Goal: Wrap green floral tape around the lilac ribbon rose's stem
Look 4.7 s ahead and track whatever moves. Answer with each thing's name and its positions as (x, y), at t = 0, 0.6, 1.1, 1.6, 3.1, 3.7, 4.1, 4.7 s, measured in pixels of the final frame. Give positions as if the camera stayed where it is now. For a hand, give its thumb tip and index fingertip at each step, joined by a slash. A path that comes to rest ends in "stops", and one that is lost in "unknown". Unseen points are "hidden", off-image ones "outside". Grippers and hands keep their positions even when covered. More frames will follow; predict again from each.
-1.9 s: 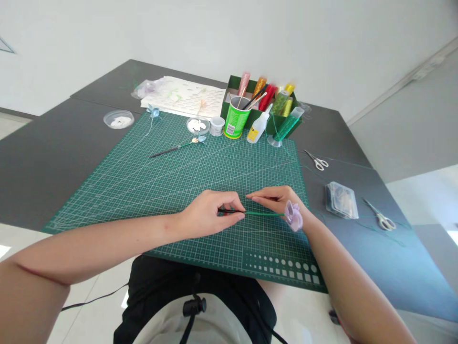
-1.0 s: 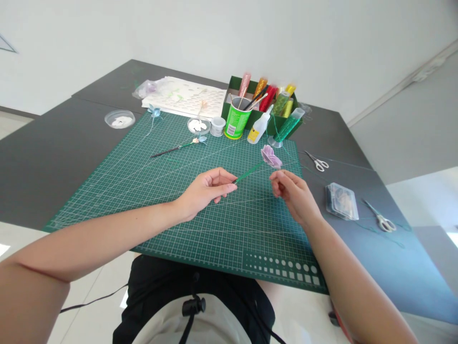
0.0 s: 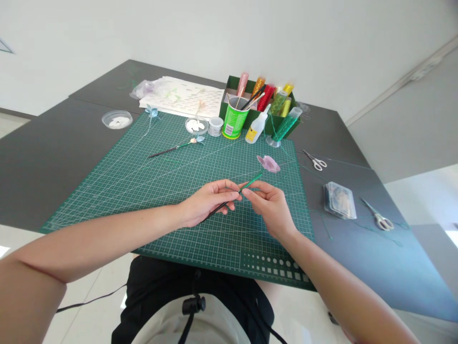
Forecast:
lilac ribbon rose on a green and black stem: (248, 184) (250, 187) (249, 189) (250, 189) (243, 184) (247, 208) (253, 236) (260, 212)
left hand: (243, 197)/(239, 194) (242, 202)/(238, 205) (236, 202)/(239, 203) (240, 203)/(238, 205) (233, 189)/(235, 203) (238, 207)/(236, 214) (238, 230)/(236, 239) (241, 216)/(241, 216)
right hand: (240, 190)/(240, 191) (246, 190)/(245, 195) (246, 191)/(246, 196) (244, 194)/(244, 199) (253, 204)/(245, 210) (266, 209)/(255, 211) (257, 195)/(250, 194) (249, 194)/(243, 193)

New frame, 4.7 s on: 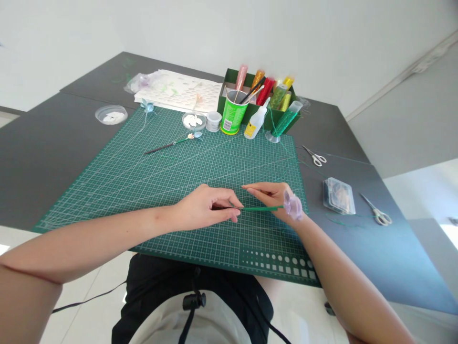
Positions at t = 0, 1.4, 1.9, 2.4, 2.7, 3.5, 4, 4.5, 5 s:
lilac ribbon rose on a green and black stem: (259, 208) (248, 184) (267, 175) (262, 178) (260, 177) (261, 177) (266, 175) (271, 171) (251, 182)
left hand: (239, 213)/(239, 213) (244, 197)/(238, 200) (239, 202)/(242, 201) (222, 249)/(254, 179) (225, 246)/(255, 178) (225, 244)/(255, 180) (232, 234)/(255, 176) (237, 215)/(253, 196) (239, 182)/(245, 203)
right hand: (247, 190)/(241, 190) (242, 188)/(241, 197) (265, 176)/(261, 180) (258, 181)/(259, 191) (258, 182)/(258, 192) (257, 182)/(257, 191) (264, 175)/(261, 181) (270, 170)/(267, 174) (245, 187)/(241, 192)

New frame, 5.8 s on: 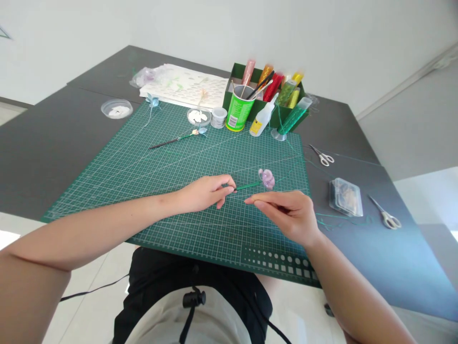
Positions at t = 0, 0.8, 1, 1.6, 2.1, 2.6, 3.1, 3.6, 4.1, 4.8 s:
lilac ribbon rose on a green and black stem: (246, 186) (255, 226) (257, 227) (266, 216) (245, 163) (248, 171) (245, 171) (252, 207) (260, 233) (268, 211)
left hand: (234, 189)/(233, 195) (238, 223)/(240, 228) (238, 223)/(241, 227) (241, 215)/(246, 214) (231, 174)/(237, 169) (234, 181)/(242, 177) (233, 180)/(238, 179) (236, 209)/(238, 211) (240, 228)/(243, 232) (243, 209)/(244, 209)
right hand: (253, 203)/(243, 204) (255, 186)/(247, 185) (255, 187)/(247, 187) (251, 188)/(246, 189) (249, 194)/(245, 199) (251, 186)/(245, 177) (246, 196)/(236, 197) (271, 197)/(263, 197) (263, 182)/(256, 182) (252, 189)/(246, 190)

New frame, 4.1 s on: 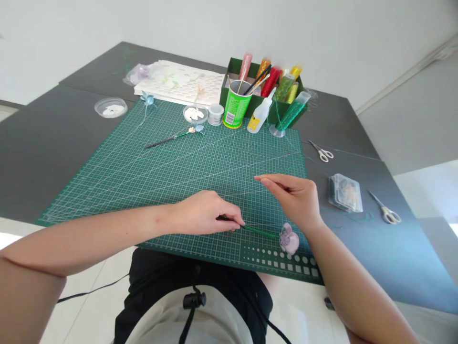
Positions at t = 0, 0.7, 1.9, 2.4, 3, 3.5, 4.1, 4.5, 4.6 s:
lilac ribbon rose on a green and black stem: (259, 231) (266, 209) (196, 109) (212, 118) (245, 166) (242, 165) (250, 207) (251, 210) (252, 216)
left hand: (238, 227)/(242, 231) (241, 208)/(242, 207) (194, 123)/(195, 123) (208, 134)/(208, 133) (233, 177)/(239, 176) (230, 175)/(233, 174) (234, 207)/(233, 213) (236, 209)/(232, 218) (237, 215)/(235, 220)
right hand: (261, 180)/(254, 179) (250, 187)/(244, 188) unknown

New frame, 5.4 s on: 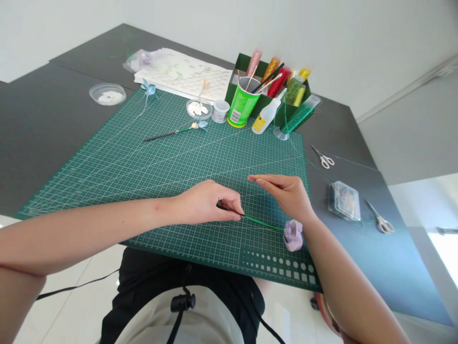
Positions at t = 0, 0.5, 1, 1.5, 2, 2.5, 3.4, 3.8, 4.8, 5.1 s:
lilac ribbon rose on a green and black stem: (260, 223) (264, 206) (244, 165) (244, 190) (258, 226) (264, 229) (244, 156) (249, 170) (251, 172) (254, 190)
left hand: (240, 220)/(239, 221) (241, 206)/(239, 205) (234, 175)/(226, 175) (229, 191)/(227, 194) (237, 218)/(236, 222) (243, 220)/(241, 224) (237, 172)/(234, 171) (240, 182)/(243, 179) (238, 183)/(242, 180) (239, 192)/(244, 192)
right hand: (256, 180)/(248, 178) (251, 187)/(244, 187) (250, 212)/(244, 214) (264, 231)/(251, 228) (272, 187)/(268, 182) (263, 180)/(254, 176) (275, 166)/(271, 176) (247, 184)/(241, 172) (261, 178)/(252, 174) (291, 181)/(266, 168)

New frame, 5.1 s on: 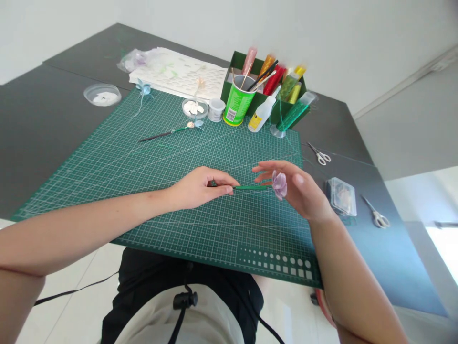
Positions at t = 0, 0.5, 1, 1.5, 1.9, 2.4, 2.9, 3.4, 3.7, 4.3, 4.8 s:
lilac ribbon rose on a green and black stem: (250, 188) (252, 179) (256, 190) (256, 204) (222, 130) (205, 103) (206, 140) (200, 137) (202, 143) (213, 139) (246, 176)
left hand: (235, 191)/(240, 190) (233, 186)/(240, 185) (237, 199)/(244, 197) (238, 208)/(245, 206) (215, 145)/(217, 137) (204, 125)/(204, 116) (196, 145)/(199, 140) (191, 141)/(192, 137) (197, 147)/(198, 144) (206, 147)/(209, 140) (243, 187)/(245, 186)
right hand: (285, 178)/(261, 166) (280, 200)/(273, 152) (277, 190)/(271, 186) (279, 208)/(274, 205) (274, 165)/(269, 162) (268, 168)/(263, 169) (252, 178)/(248, 177) (249, 180)/(244, 182) (248, 182)/(242, 185) (248, 183)/(241, 186) (247, 190)/(238, 177)

